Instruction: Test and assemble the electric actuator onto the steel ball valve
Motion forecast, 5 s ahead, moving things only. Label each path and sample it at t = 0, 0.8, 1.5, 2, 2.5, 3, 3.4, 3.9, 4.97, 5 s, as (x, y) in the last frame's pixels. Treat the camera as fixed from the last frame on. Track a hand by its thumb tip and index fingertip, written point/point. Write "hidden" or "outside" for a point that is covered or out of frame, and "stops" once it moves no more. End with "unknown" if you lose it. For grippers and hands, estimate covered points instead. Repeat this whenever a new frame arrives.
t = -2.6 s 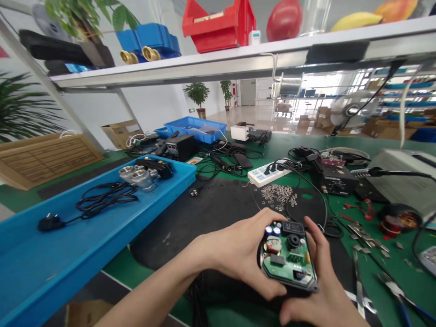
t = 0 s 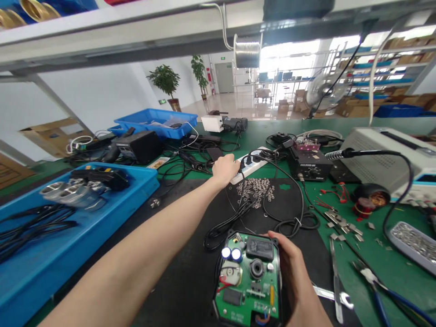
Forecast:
electric actuator with green circuit board on steel ball valve: (248, 281) (250, 269) (259, 261) (247, 271) (251, 267) (248, 267) (255, 268) (254, 269) (254, 265) (254, 266)
left hand: (240, 163)/(235, 161) (261, 305)/(223, 240) (261, 313)/(239, 240) (255, 317)/(231, 236) (253, 312)/(225, 239) (249, 312)/(228, 237) (252, 321)/(230, 236) (250, 322)/(228, 239) (251, 317)/(231, 238) (251, 316)/(231, 238)
right hand: (244, 293)/(258, 231) (254, 312)/(278, 256) (251, 312)/(264, 279) (305, 304)/(306, 276) (258, 318)/(272, 289) (256, 316)/(270, 292) stops

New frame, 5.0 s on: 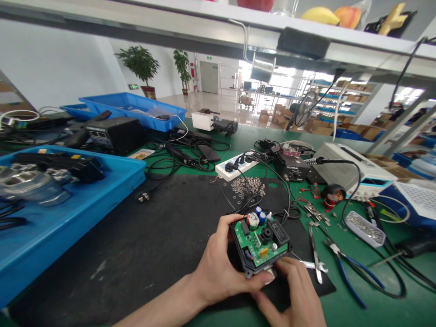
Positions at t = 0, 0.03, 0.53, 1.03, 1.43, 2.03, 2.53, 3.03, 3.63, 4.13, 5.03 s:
left hand: (267, 276)/(244, 219) (267, 276)/(244, 219) (265, 275)/(248, 219) (266, 279)/(249, 219) (265, 280)/(249, 219) (264, 280)/(250, 219) (262, 282)/(250, 219) (261, 282)/(250, 219) (262, 281)/(250, 219) (261, 283)/(250, 219) (262, 286)/(252, 219)
right hand: (260, 287)/(273, 264) (260, 287)/(273, 264) (300, 264)/(302, 248) (272, 239)/(268, 231) (274, 239)/(268, 233) (274, 240)/(266, 235) (275, 238)/(279, 243) (275, 238)/(282, 247) (277, 238)/(277, 245) (273, 238)/(279, 248) (277, 244)/(278, 256)

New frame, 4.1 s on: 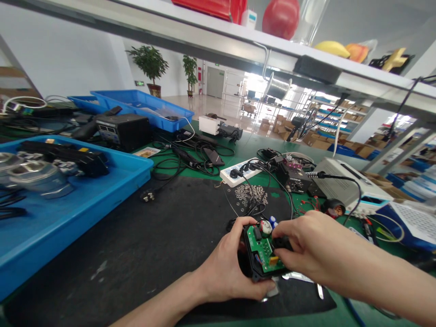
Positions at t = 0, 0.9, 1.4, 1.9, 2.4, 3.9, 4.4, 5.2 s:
electric actuator with green circuit board on steel ball valve: (267, 250) (268, 251) (266, 251) (266, 251) (266, 249) (270, 247) (272, 247) (287, 258)
left hand: (272, 293)/(261, 228) (273, 296)/(263, 228) (270, 292)/(262, 227) (269, 295)/(262, 227) (271, 294)/(263, 227) (267, 288)/(263, 224) (258, 309)/(261, 220) (279, 264)/(281, 261)
right hand: (285, 248)/(290, 259) (290, 255)/(290, 267) (287, 250)/(289, 252) (282, 253)/(290, 264) (283, 251)/(287, 260) (267, 290)/(274, 214) (271, 281)/(276, 221) (272, 285)/(281, 225)

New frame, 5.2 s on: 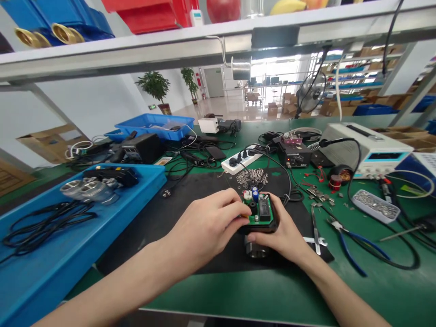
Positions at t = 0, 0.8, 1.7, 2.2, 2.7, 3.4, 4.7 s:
left hand: (245, 219)/(250, 218) (251, 203)/(254, 205) (255, 198)/(257, 201) (254, 201)/(256, 202) (255, 212)/(250, 212) (255, 211)/(245, 215) (255, 209)/(255, 208)
right hand: (248, 238)/(260, 193) (254, 222)/(260, 195) (251, 236)/(258, 200) stops

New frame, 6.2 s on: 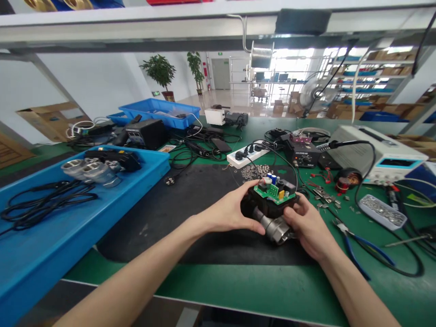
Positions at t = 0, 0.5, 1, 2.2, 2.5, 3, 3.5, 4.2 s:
electric actuator with green circuit board on steel ball valve: (272, 203) (272, 202) (263, 203) (259, 207) (260, 207) (260, 205) (256, 202) (256, 202)
left hand: (266, 235)/(266, 180) (269, 242)/(263, 183) (269, 203)/(270, 190) (260, 195)/(257, 200) (259, 196)/(247, 196) (248, 181)/(244, 189) (231, 179)/(232, 183) (232, 183)/(232, 187)
right hand: (283, 208)/(284, 192) (289, 195)/(273, 193) (258, 227)/(266, 197) (255, 246)/(264, 228) (255, 243)/(263, 229) (257, 245)/(263, 225) (267, 176)/(268, 179) (260, 170)/(265, 174)

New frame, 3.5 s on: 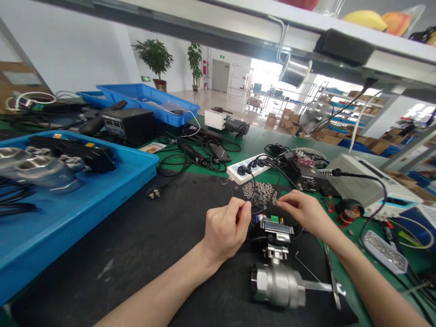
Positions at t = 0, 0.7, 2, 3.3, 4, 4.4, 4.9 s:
small steel fastener: hidden (275, 196) (300, 262) hidden hidden hidden hidden
left hand: (246, 209)/(246, 214) (249, 215)/(248, 221) (280, 256)/(290, 255) (269, 258)/(268, 261) (280, 263)/(275, 253) (257, 229)/(261, 228) (255, 226)/(258, 226)
right hand: (281, 204)/(280, 207) (272, 195)/(275, 199) (304, 264)/(296, 262) (299, 271)/(284, 262) (301, 251)/(294, 250) (273, 203)/(275, 200) (276, 206)/(278, 203)

